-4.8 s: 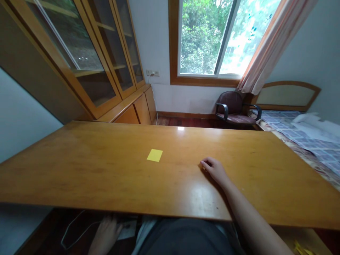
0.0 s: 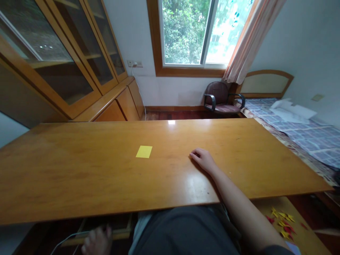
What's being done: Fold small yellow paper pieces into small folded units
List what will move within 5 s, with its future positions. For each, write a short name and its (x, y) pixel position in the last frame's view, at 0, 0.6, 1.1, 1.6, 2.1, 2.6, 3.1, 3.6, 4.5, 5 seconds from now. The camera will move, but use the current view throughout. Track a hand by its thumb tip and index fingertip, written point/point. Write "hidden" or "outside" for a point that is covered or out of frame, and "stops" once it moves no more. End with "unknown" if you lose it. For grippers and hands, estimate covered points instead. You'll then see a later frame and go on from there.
right hand: (191, 155)/(191, 157) (191, 155)/(191, 157) (190, 155)/(191, 157) (191, 155)/(190, 157) (191, 155)/(189, 157) (191, 164)/(187, 163) (181, 159)/(178, 160) (163, 169)/(162, 168) (165, 165)/(161, 165) (167, 161)/(164, 161)

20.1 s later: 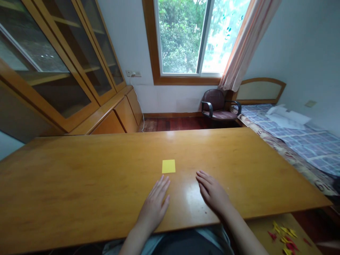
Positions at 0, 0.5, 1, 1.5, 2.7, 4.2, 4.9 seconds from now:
left hand: (167, 195)/(171, 180) (161, 189)/(165, 176) (165, 175)/(165, 162) (164, 171)/(164, 162) (161, 170)/(164, 163) stops
right hand: (201, 185)/(195, 177) (200, 182)/(194, 174) (191, 171)/(187, 162) (191, 166)/(186, 160) stops

